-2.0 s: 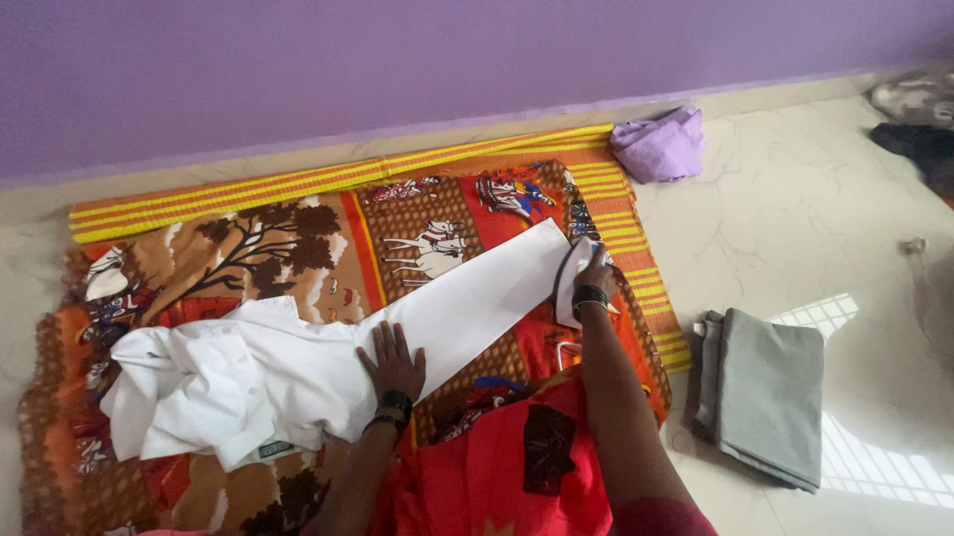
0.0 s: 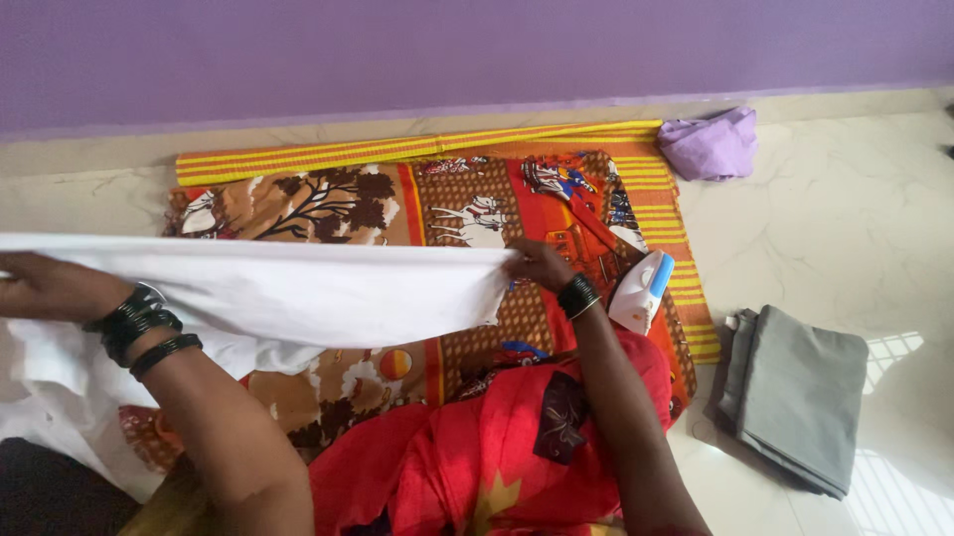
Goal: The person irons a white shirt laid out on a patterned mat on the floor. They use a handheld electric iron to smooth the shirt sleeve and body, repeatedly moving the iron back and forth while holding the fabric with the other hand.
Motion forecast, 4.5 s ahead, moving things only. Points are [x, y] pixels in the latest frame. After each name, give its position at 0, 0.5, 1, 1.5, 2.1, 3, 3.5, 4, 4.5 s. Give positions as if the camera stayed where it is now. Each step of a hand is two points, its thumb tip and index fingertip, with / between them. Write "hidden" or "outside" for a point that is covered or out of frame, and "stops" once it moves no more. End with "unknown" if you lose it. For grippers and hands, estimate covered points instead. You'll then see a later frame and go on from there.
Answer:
white shirt: [209, 313] [329, 287] [356, 293] [342, 300] stops
white and blue electric iron: [641, 292] [641, 292] [641, 292] [642, 274] [628, 257] [600, 264] [550, 265] [490, 270] [483, 267]
left hand: outside [306, 262]/[299, 246] [360, 249]/[349, 234] [423, 254]/[416, 233] [454, 303]/[438, 275] [455, 311]/[434, 280] stops
right hand: [511, 268]/[509, 257] [635, 233]/[641, 233] [608, 256]/[617, 239] [621, 246]/[637, 230] [627, 261]/[649, 235] [603, 267]/[625, 234] [545, 266]/[562, 236] [494, 279]/[499, 241] [494, 276]/[495, 237]

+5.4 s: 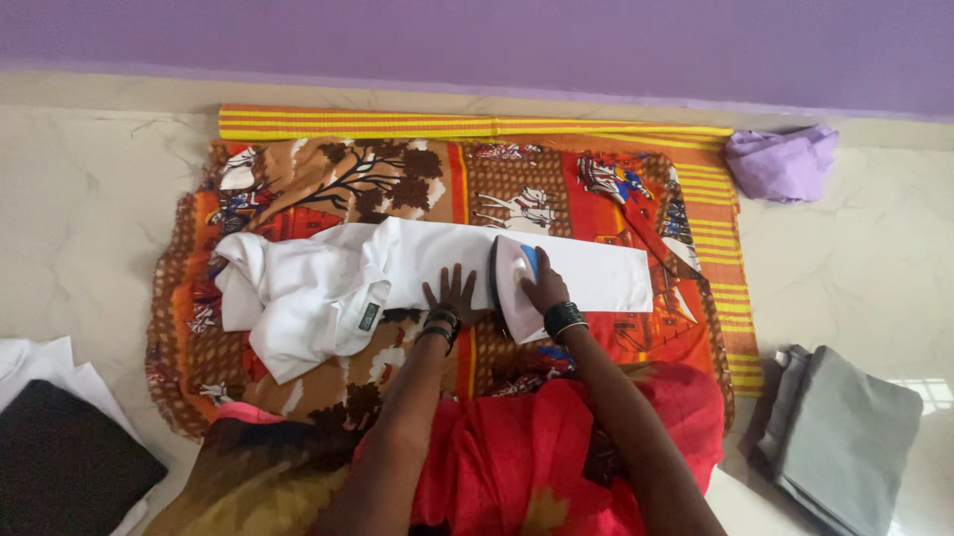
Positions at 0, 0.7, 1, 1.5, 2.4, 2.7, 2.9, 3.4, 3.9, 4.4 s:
white and blue electric iron: [519, 287] [455, 276] [433, 296] [408, 255] [399, 262] [406, 254] [438, 262] [516, 273] [579, 280] [641, 284]
left hand: [489, 314]/[472, 275] [383, 252]/[394, 244] [373, 238]/[385, 212] [373, 256]/[383, 231] [369, 254]/[370, 222] [369, 254]/[372, 224] [370, 249]/[372, 224] [424, 247]/[418, 228] [454, 275]/[442, 253] [457, 274]/[444, 249]
right hand: [523, 280]/[541, 246] [457, 274]/[463, 235] [438, 294]/[439, 255] [409, 246]/[418, 208] [403, 257]/[402, 219] [412, 245]/[404, 211] [442, 253]/[437, 218] [518, 267]/[520, 235] [582, 267]/[590, 238] [648, 268]/[670, 243]

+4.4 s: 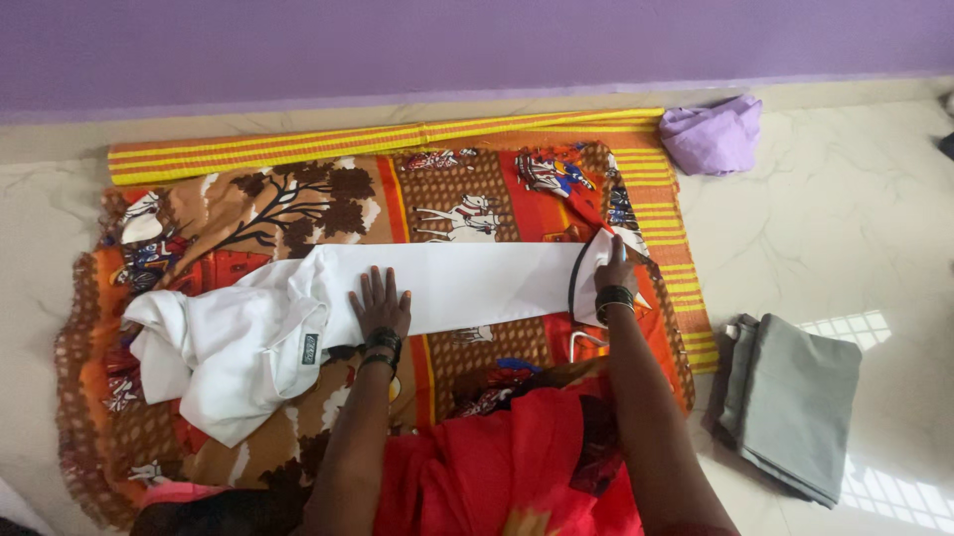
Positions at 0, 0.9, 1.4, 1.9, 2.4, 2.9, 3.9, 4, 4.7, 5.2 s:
white and blue electric iron: [596, 277] [581, 304] [613, 346] [613, 346] [613, 346] [613, 346] [570, 280] [520, 279] [389, 279] [346, 284]
left hand: [407, 294]/[389, 269] [415, 360]/[384, 326] [385, 383]/[340, 351] [367, 407]/[323, 373] [424, 364]/[413, 353] [510, 429]/[502, 417] [371, 280]/[368, 270] [368, 275]/[367, 268] [291, 259]/[296, 253] [286, 262]/[305, 254]
right hand: [601, 261]/[619, 233] [573, 291]/[590, 262] [567, 297]/[578, 265] [601, 275]/[611, 248] [526, 347]/[518, 328] [525, 440]/[502, 410] [560, 272]/[583, 267] [522, 273]/[543, 267] [398, 286]/[413, 262] [360, 290]/[373, 264]

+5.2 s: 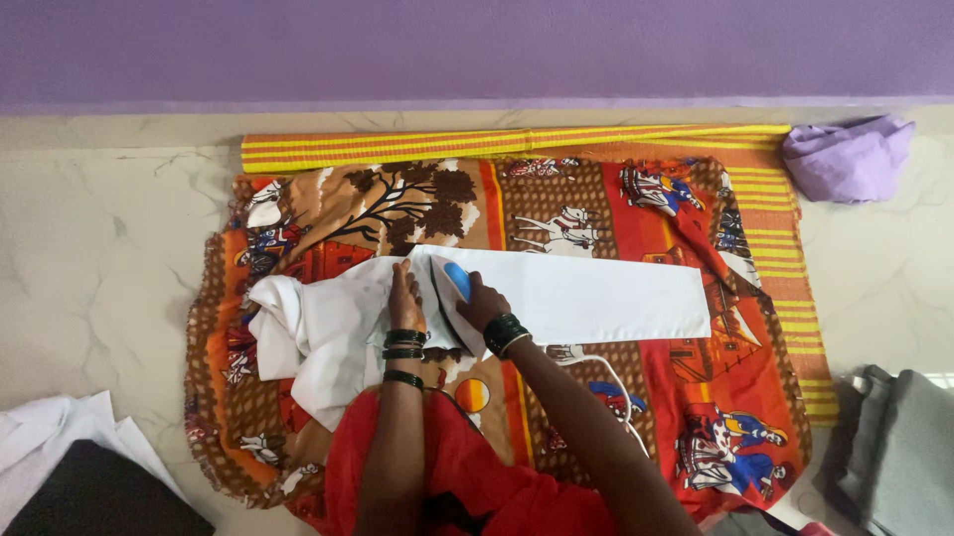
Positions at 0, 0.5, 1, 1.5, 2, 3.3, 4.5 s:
white and blue electric iron: [459, 302] [455, 328] [465, 297] [567, 300] [666, 304] [706, 313] [649, 295]
left hand: [394, 269]/[407, 261] [396, 270]/[411, 259] [406, 272]/[424, 266] [406, 274]/[422, 270] [410, 275]/[429, 272] [422, 272]/[443, 269] [419, 275]/[440, 274]
right hand: [459, 303]/[472, 278] [457, 330]/[469, 306] [469, 295]/[483, 277] [566, 295]/[586, 283] [664, 295]/[690, 287] [700, 299]/[739, 290] [648, 291]/[670, 281]

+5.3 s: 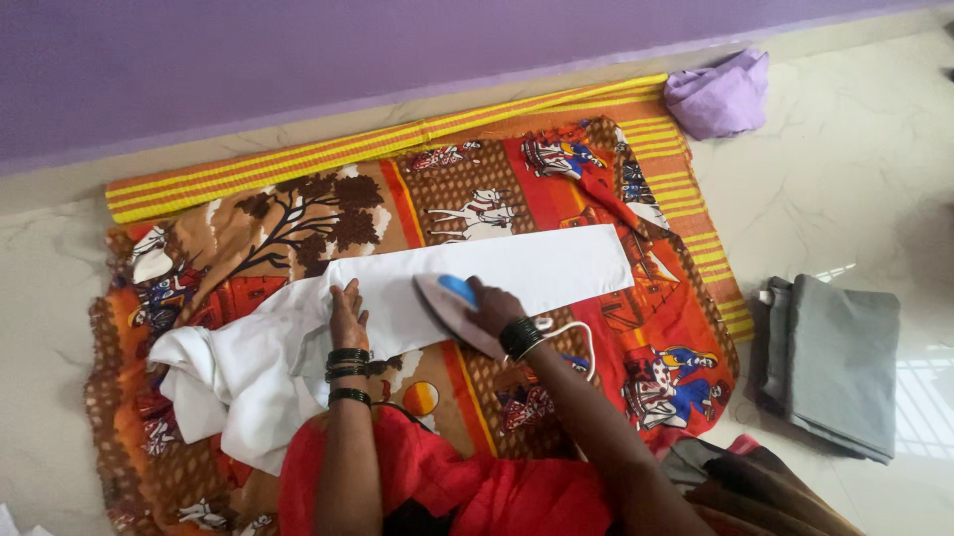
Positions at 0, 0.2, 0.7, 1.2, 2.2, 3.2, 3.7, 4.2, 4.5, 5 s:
white and blue electric iron: [461, 311] [444, 313] [519, 272] [625, 264] [566, 281] [436, 289] [405, 332] [364, 295] [383, 334] [404, 298]
left hand: [330, 289]/[355, 280] [330, 289]/[355, 280] [330, 291]/[355, 283] [333, 290]/[357, 284] [329, 288]/[354, 281] [322, 290]/[342, 279] [315, 287]/[329, 276] [314, 288]/[329, 277] [319, 285]/[335, 275] [320, 285]/[339, 273]
right hand: [471, 310]/[476, 286] [455, 311]/[458, 290] [522, 262]/[538, 249] [626, 255]/[654, 243] [564, 274]/[586, 266] [439, 288]/[450, 269] [409, 334]/[418, 308] [366, 291]/[353, 247] [389, 337]/[374, 292] [413, 293]/[393, 258]

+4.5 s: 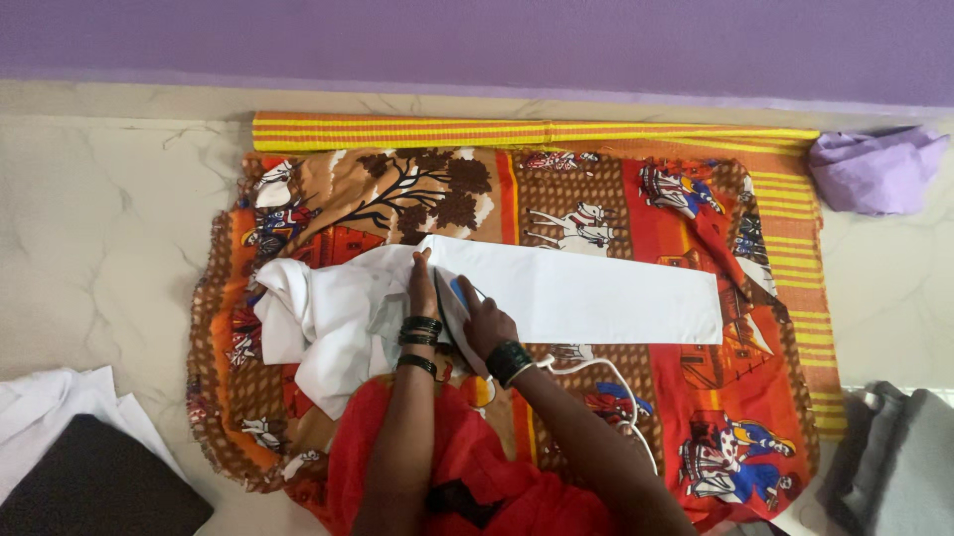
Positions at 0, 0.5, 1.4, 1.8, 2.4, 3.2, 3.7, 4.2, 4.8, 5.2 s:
white and blue electric iron: [464, 316] [491, 287] [666, 294] [723, 308] [722, 315] [676, 312] [651, 305] [608, 287] [561, 287] [527, 317]
right hand: [468, 320]/[465, 274] [499, 284]/[491, 246] [669, 284]/[693, 252] [733, 295]/[765, 269] [730, 301]/[768, 279] [682, 303]/[711, 296] [652, 294]/[680, 291] [612, 281]/[632, 268] [571, 286]/[579, 262] [540, 318]/[537, 288]

